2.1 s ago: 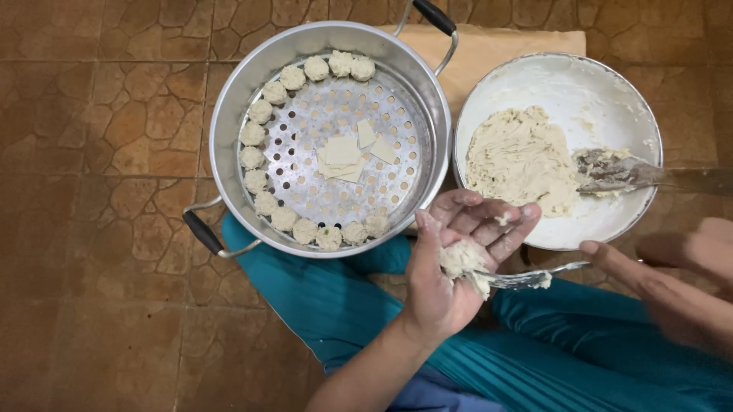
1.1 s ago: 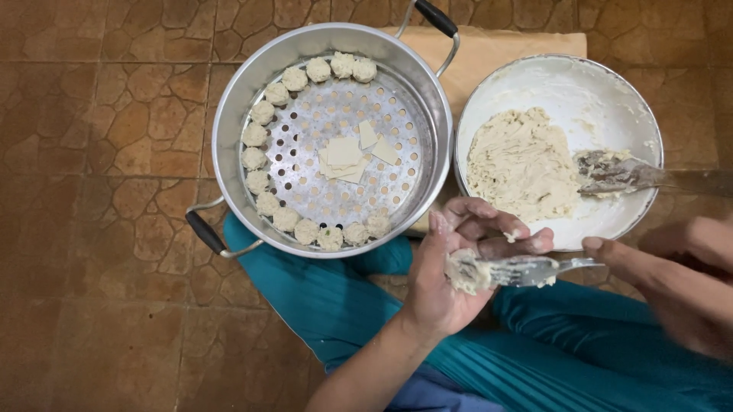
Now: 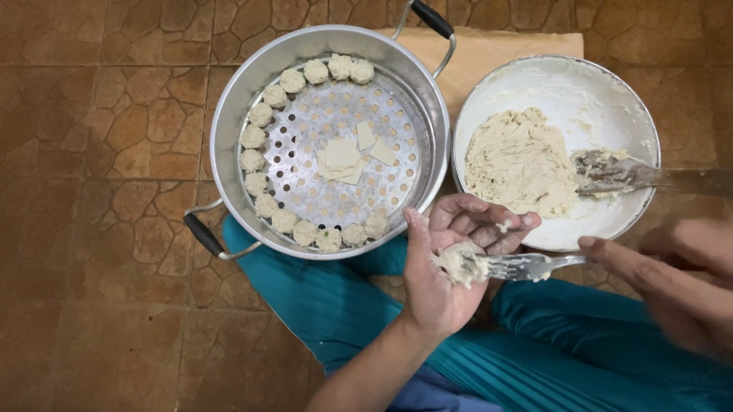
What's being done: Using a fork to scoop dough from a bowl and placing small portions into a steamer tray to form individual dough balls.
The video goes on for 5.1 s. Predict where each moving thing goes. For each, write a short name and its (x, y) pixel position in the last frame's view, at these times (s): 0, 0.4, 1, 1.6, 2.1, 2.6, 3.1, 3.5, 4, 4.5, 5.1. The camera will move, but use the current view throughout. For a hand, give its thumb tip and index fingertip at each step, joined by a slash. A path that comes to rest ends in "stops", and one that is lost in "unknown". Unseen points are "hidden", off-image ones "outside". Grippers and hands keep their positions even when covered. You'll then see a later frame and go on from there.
metal fork: (558, 263) (562, 258) (571, 253) (579, 247) (563, 248) (648, 183) (595, 193) (580, 195) (599, 182) (519, 240) (533, 238)
small dough ball: (463, 264) (463, 263) (462, 256) (455, 250) (453, 248) (426, 232) (454, 235) (451, 235) (430, 231) (439, 242) (440, 251)
left hand: (408, 209)/(479, 212) (414, 200)/(488, 204) (460, 211)/(475, 201) (459, 211)/(473, 207) (429, 206)/(474, 205) (389, 194)/(437, 197) (438, 198)/(469, 197) (440, 201)/(465, 197) (422, 199)/(442, 192) (431, 204)/(462, 199) (436, 216)/(449, 212)
right hand: (633, 259)/(585, 237) (630, 264)/(597, 237) (643, 255)/(598, 217) (638, 265)/(610, 226) (621, 252)/(588, 222) (712, 189)/(703, 197) (603, 193)/(623, 196) (582, 200)/(614, 204) (618, 190)/(618, 187) (606, 245)/(537, 222) (618, 237)/(553, 218)

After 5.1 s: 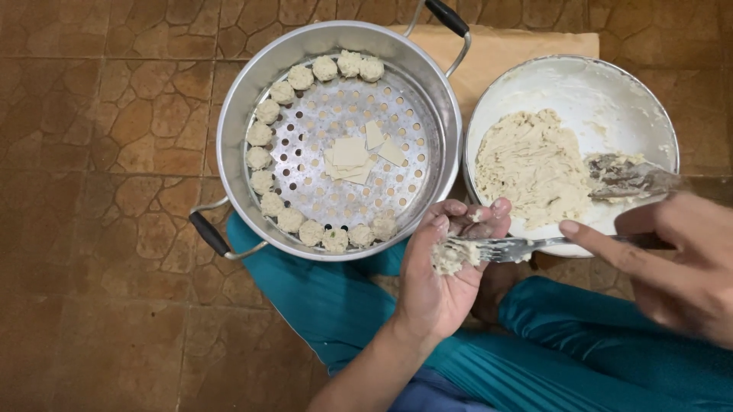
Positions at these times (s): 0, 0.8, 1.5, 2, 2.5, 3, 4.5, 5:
metal fork: (547, 243) (553, 236) (578, 254) (572, 250) (596, 272) (556, 262) (579, 273) (560, 260)
small dough ball: (452, 255) (466, 260) (459, 266) (462, 262) (462, 270) (457, 272) stops
left hand: (449, 219)/(462, 215) (441, 230)/(495, 216) (435, 230)/(491, 225) (433, 230)/(492, 219) (432, 233)/(494, 226) (428, 230)/(492, 215) (433, 234)/(496, 225) (417, 239)/(486, 225)
right hand: (636, 244)/(569, 223) (644, 244)/(582, 212) (664, 280)/(608, 225) (629, 255)/(603, 213) (649, 277)/(636, 267) (661, 280)/(591, 245) (568, 257)/(597, 292) (655, 269)/(599, 243)

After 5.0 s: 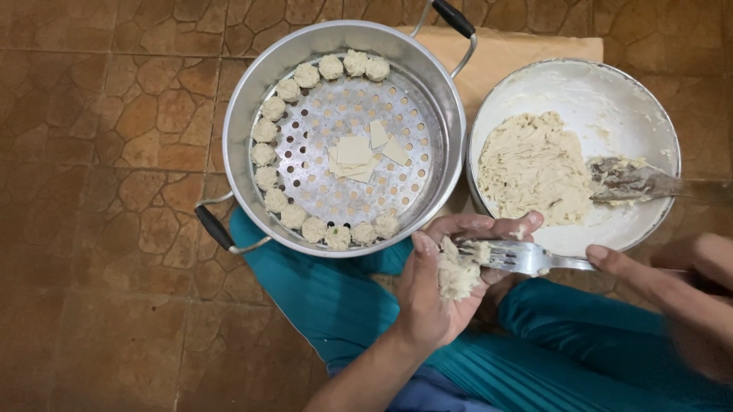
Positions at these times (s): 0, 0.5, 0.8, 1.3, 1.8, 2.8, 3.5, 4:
metal fork: (561, 262) (560, 265) (570, 273) (554, 268) (597, 274) (579, 278) (554, 272) (555, 273)
left hand: (421, 237)/(489, 225) (457, 226)/(481, 207) (461, 229)/(483, 212) (427, 220)/(482, 213) (456, 229)/(464, 206) (441, 238)/(473, 211) (463, 220)/(496, 217) (420, 215)/(489, 222)
right hand: (655, 272)/(600, 245) (634, 290)/(568, 278) (621, 269)/(633, 239) (633, 268)/(588, 251) (597, 248)/(582, 211) (645, 281)/(618, 261) (621, 293)/(587, 253) (646, 293)/(595, 259)

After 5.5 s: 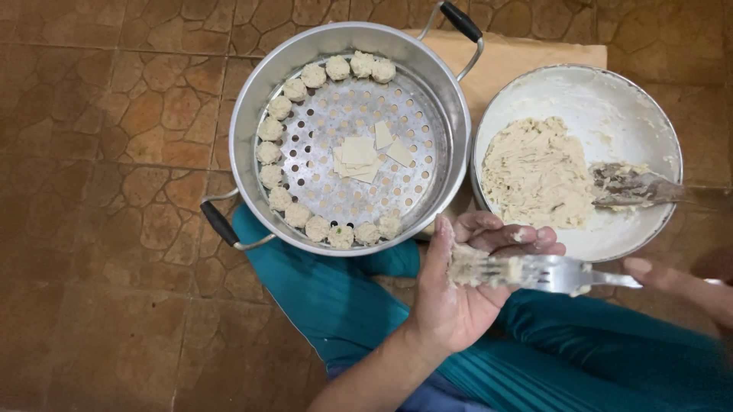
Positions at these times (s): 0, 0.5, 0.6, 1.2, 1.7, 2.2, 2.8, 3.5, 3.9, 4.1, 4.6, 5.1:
metal fork: (596, 278) (566, 271) (562, 272) (595, 273) (561, 267) (567, 265) (585, 266) (565, 260) (575, 262) (561, 257) (560, 259) (653, 182)
small dough ball: (467, 265) (467, 265) (470, 270) (466, 265) (469, 268) (457, 263) (456, 255) (458, 258) (451, 256) (453, 258) (447, 258) (444, 242)
left hand: (444, 219)/(497, 226) (441, 231)/(504, 228) (465, 235)/(498, 231) (452, 227)/(493, 227) (445, 223)/(499, 231) (434, 222)/(482, 209) (445, 209)/(474, 208) (424, 210)/(478, 215) (411, 209)/(477, 216) (421, 210)/(481, 202) (456, 226)/(462, 205) (415, 198)/(455, 196)
right hand: (626, 263)/(623, 259) (654, 296)/(600, 254) (651, 305)/(603, 255) (612, 253)/(609, 238) (649, 276)/(594, 251) (670, 274)/(607, 247) (666, 313)/(622, 253) (659, 265)/(597, 245) (652, 277)/(609, 253) (647, 253)/(595, 237) (655, 254)/(592, 242) (728, 195)/(696, 196)

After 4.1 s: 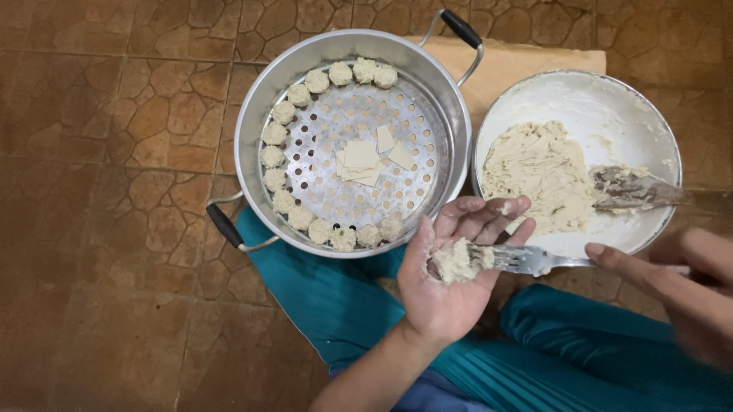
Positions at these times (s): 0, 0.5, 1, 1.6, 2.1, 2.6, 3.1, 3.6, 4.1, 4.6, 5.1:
metal fork: (564, 262) (562, 264) (654, 188) (560, 203) (563, 210) (571, 208) (560, 210) (591, 195) (528, 250) (539, 248) (547, 251)
small dough ball: (456, 262) (450, 263) (447, 247) (452, 248) (448, 244) (450, 246) (448, 247) (438, 244) (450, 257) (455, 264) (456, 271)
left hand: (425, 215)/(483, 207) (459, 231)/(464, 210) (418, 203)/(458, 201) (434, 209)/(460, 205) (430, 206)/(454, 203) (432, 208)/(457, 205) (431, 208)/(455, 205) (423, 210)/(449, 194) (438, 216)/(475, 211) (450, 222)/(473, 219) (450, 229)/(477, 223)
right hand: (649, 258)/(596, 242) (657, 259)/(594, 247) (729, 201)/(697, 202) (577, 205)/(575, 203) (587, 216)/(587, 221) (575, 213)/(592, 214) (568, 209)/(567, 211) (618, 206)/(609, 197) (597, 252)/(543, 231) (598, 249)/(557, 227) (634, 250)/(570, 227)

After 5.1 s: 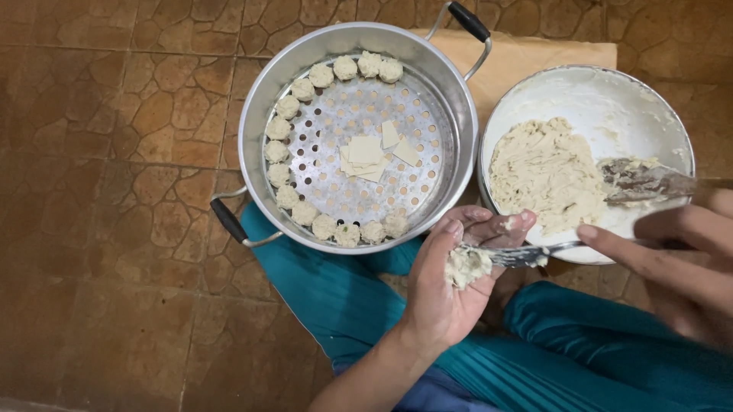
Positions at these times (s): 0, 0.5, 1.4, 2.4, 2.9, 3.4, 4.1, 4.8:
metal fork: (559, 247) (556, 245) (581, 260) (599, 273) (568, 277) (593, 275) (603, 276) (590, 281)
left hand: (460, 224)/(488, 218) (449, 222)/(486, 215) (441, 221)/(488, 221) (436, 216)/(488, 219) (424, 214)/(484, 221) (423, 215)/(480, 207) (450, 230)/(476, 214) (415, 229)/(477, 218)
right hand: (650, 246)/(584, 223) (634, 261)/(582, 225) (640, 287)/(601, 251) (627, 254)/(634, 233) (623, 313)/(593, 255) (619, 248)/(624, 241) (635, 289)/(614, 248) (605, 257)/(615, 246)

